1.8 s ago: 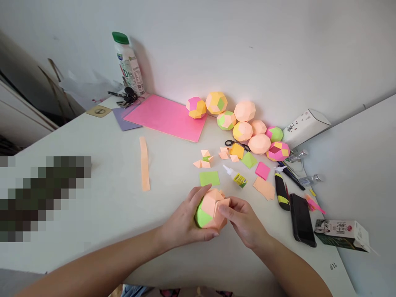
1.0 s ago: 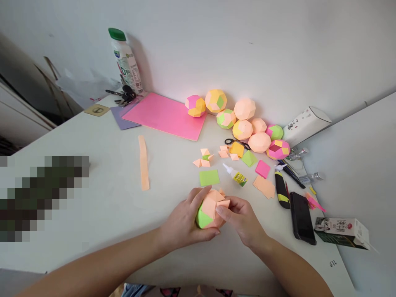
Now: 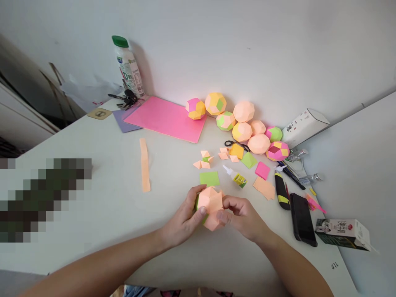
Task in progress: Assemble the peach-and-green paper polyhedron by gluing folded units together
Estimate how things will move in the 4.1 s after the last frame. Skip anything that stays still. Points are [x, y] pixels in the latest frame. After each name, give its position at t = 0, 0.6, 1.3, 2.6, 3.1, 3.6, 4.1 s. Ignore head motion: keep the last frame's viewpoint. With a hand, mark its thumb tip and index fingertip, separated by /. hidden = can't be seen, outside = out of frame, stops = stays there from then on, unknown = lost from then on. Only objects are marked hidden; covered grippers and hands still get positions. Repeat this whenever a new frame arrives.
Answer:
peach-and-green paper polyhedron: [210, 208] [208, 213] [209, 213] [209, 212] [211, 216] [212, 222] [212, 218]
left hand: [207, 204]/[207, 186] [210, 207]/[212, 188] [209, 205]/[212, 189] [217, 233]/[210, 188] [219, 243]/[212, 190] [211, 216]/[216, 212] [210, 215]/[207, 223]
right hand: [216, 212]/[222, 218] [211, 221]/[218, 225] [211, 216]/[217, 222] [209, 220]/[213, 220] [210, 224]/[217, 223] [215, 235]/[222, 227] [218, 209]/[217, 211]

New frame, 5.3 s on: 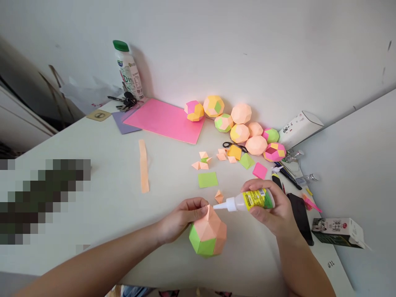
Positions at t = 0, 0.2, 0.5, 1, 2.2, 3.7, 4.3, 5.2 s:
peach-and-green paper polyhedron: [208, 233] [209, 235] [209, 234] [210, 234] [210, 239] [209, 238] [209, 232] [210, 225]
small glue bottle with yellow label: [251, 200] [246, 205] [244, 207] [245, 206] [245, 205] [228, 186] stops
right hand: [251, 206]/[251, 191] [244, 213]/[245, 194] [241, 216]/[241, 195] [241, 215]/[244, 194] [243, 210]/[244, 194] [224, 189]/[234, 193] [216, 214]/[213, 217] [216, 214]/[219, 212]

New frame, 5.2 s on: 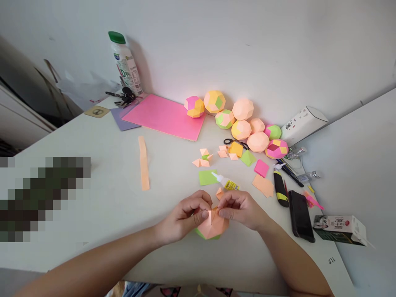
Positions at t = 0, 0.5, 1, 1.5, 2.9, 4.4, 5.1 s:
peach-and-green paper polyhedron: [211, 223] [211, 223] [213, 225] [213, 229] [216, 216] [214, 208] [215, 204]
left hand: [209, 211]/[208, 221] [210, 211]/[206, 222] [213, 215]/[205, 226] [215, 219]/[205, 229] [201, 186]/[226, 201] [207, 193]/[225, 198] [206, 191]/[224, 195]
right hand: [218, 213]/[220, 210] [218, 214]/[219, 210] [216, 215]/[218, 213] [215, 220]/[217, 219] [217, 252]/[213, 263] [228, 198]/[231, 220] [229, 197]/[223, 210]

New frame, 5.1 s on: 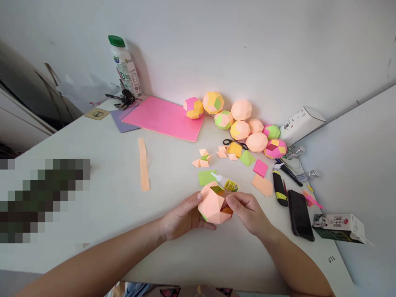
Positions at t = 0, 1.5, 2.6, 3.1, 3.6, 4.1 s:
peach-and-green paper polyhedron: [215, 204] [206, 188] [197, 182] [195, 185] [194, 185] [194, 181]
folded peach paper unit: hidden hidden [220, 206] [216, 195] [215, 184] [211, 183]
left hand: [205, 191]/[223, 194] [195, 171]/[213, 176] [191, 164]/[208, 173] [189, 168]/[207, 178] [190, 168]/[207, 175] [189, 164]/[205, 170]
right hand: [228, 196]/[223, 210] [219, 193]/[214, 191] [224, 206]/[220, 207] [219, 202]/[210, 203] [217, 198]/[215, 187] [220, 200]/[211, 188]

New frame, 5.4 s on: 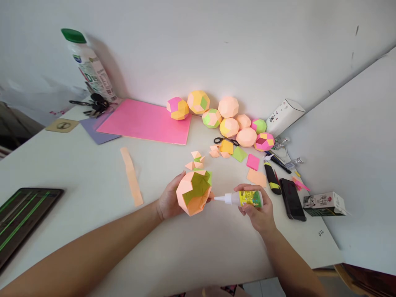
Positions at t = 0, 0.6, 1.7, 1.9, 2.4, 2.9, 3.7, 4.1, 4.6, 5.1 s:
small glue bottle with yellow label: [244, 199] [243, 200] [236, 205] [234, 205] [233, 206] [234, 204] [237, 202] [236, 202] [235, 202] [243, 199]
right hand: [243, 203]/[244, 192] [241, 203]/[245, 195] [232, 215]/[240, 199] [231, 217]/[239, 199] [229, 220]/[238, 201] [230, 216]/[238, 199] [231, 212]/[239, 196] [231, 211]/[239, 198] [230, 212]/[238, 196] [237, 205]/[244, 194]

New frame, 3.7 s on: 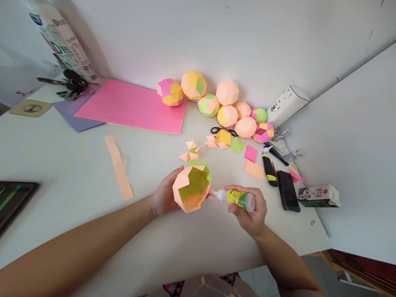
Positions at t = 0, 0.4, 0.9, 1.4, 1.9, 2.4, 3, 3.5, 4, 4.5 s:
peach-and-green paper polyhedron: [192, 188] [192, 188] [191, 188] [190, 187] [190, 186] [190, 187] [194, 194] [197, 200] [201, 203] [202, 188]
small glue bottle with yellow label: [236, 199] [236, 198] [235, 199] [244, 195] [253, 199] [256, 196] [245, 180] [248, 177] stops
folded peach paper unit: [211, 195] [211, 195] [211, 194] [211, 192] [212, 190] [213, 191] [215, 194] [214, 195] [218, 194] [232, 192]
left hand: [187, 165]/[208, 180] [187, 166]/[209, 180] [186, 165]/[209, 180] [186, 165]/[206, 181] [186, 165]/[203, 179] [188, 166]/[202, 178] [188, 172]/[208, 184] [192, 178]/[210, 189] [193, 187]/[210, 187] [190, 178]/[205, 176]
right hand: [229, 207]/[238, 191] [230, 206]/[238, 192] [228, 208]/[237, 191] [235, 200]/[243, 189] [236, 202]/[245, 193] [237, 197]/[247, 189] [228, 190]/[227, 191] [217, 197]/[217, 200] [221, 196]/[221, 199] [237, 192]/[233, 195]

